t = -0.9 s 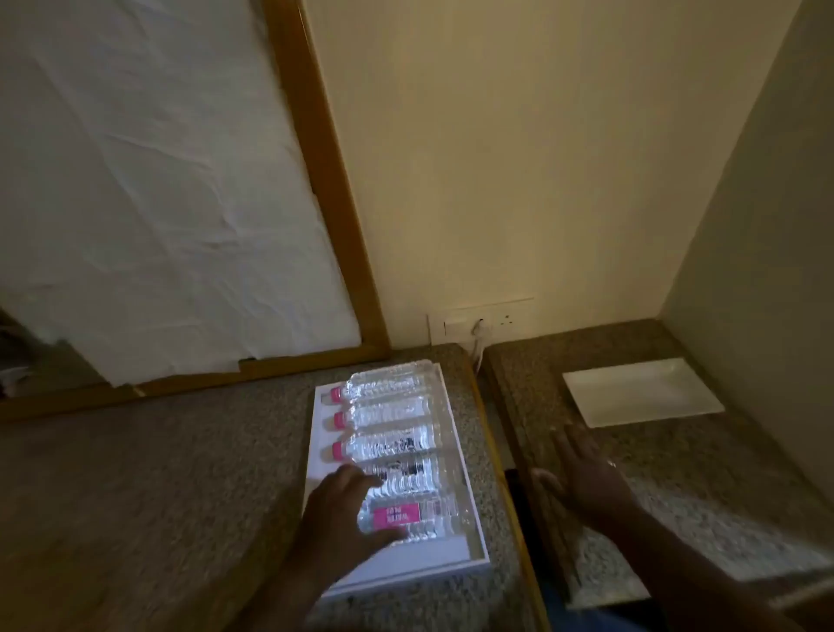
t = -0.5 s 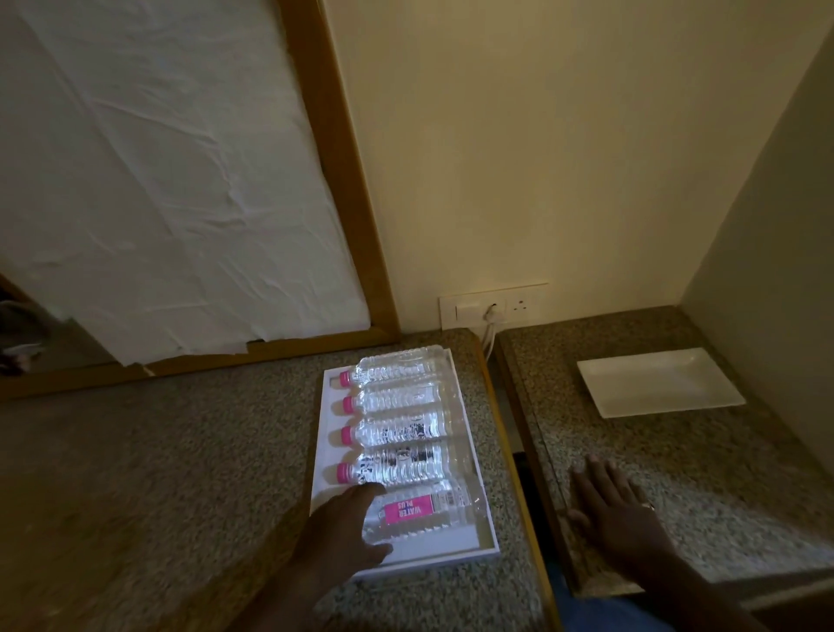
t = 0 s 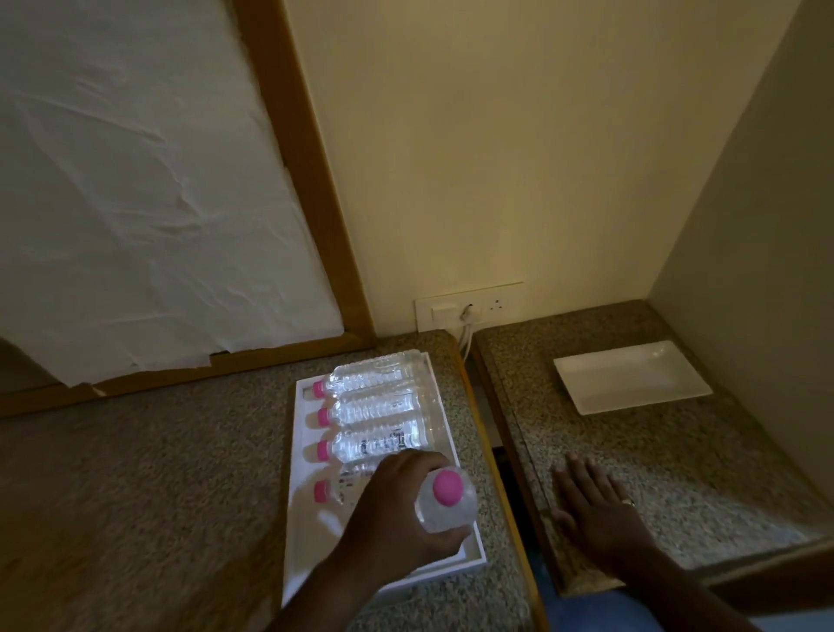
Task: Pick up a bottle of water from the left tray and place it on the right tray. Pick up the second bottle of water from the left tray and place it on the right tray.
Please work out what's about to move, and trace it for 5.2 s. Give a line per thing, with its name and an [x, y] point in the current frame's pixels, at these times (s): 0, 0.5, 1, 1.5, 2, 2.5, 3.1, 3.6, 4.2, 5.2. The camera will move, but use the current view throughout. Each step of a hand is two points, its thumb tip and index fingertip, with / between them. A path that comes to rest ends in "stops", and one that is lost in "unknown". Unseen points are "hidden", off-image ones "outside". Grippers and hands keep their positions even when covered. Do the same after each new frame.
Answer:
clear water bottle with pink cap: [446, 502] [463, 449] [653, 327] [683, 336] [685, 347] stops
clear water bottle with pink cap: [365, 483] [365, 483] [365, 483] [365, 483] [365, 483] [412, 460] [392, 505] [409, 471] [420, 450] [645, 340]
left hand: [475, 535]/[458, 470] [500, 473]/[469, 427] [687, 332]/[651, 301] [717, 346]/[685, 314] [670, 373]/[631, 327] [438, 482]/[408, 450] [390, 542]/[375, 477] [421, 483]/[389, 415] [458, 461]/[419, 416] [692, 350]/[659, 317]
right hand: [559, 503]/[565, 460] [622, 483]/[632, 451] [671, 468]/[683, 426] [674, 467]/[690, 428] [655, 463]/[672, 429] [579, 473]/[583, 461] [563, 484]/[570, 453] [563, 483]/[570, 453] [562, 482]/[568, 455] [646, 461]/[656, 432]

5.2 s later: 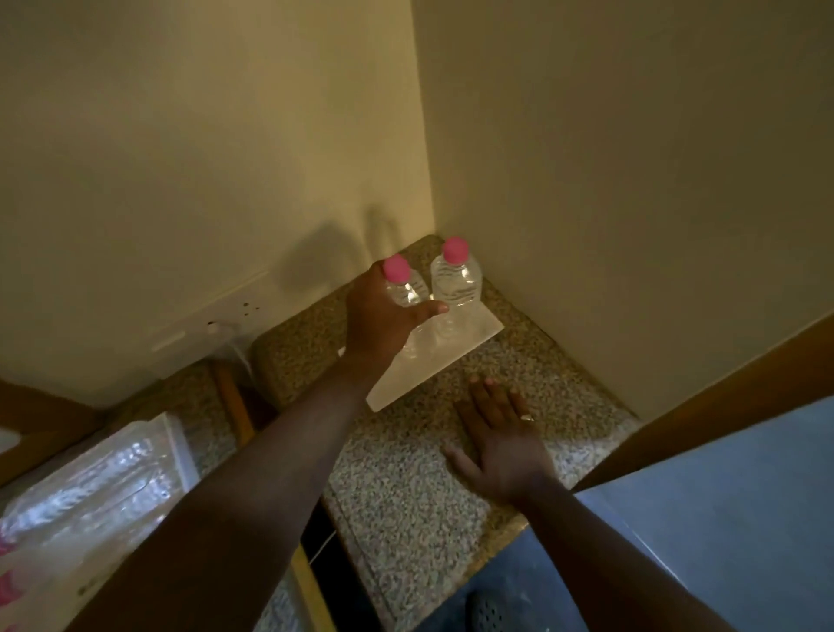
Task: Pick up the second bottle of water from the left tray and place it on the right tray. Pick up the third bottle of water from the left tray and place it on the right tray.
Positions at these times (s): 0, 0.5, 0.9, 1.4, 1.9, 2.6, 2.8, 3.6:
clear water bottle with pink cap: [91, 593] [91, 593] [91, 593] [93, 588] [102, 631] outside outside [39, 566]
left hand: [450, 306]/[408, 274] [454, 314]/[406, 272] [288, 471]/[237, 425] [121, 610]/[78, 558] outside outside outside [95, 545]/[47, 496]
right hand: [448, 442]/[460, 395] [448, 444]/[461, 396] [421, 471]/[434, 432] [345, 525]/[363, 481] [329, 529]/[361, 480] [321, 536]/[355, 475] [329, 532]/[358, 475] [383, 498]/[399, 447]

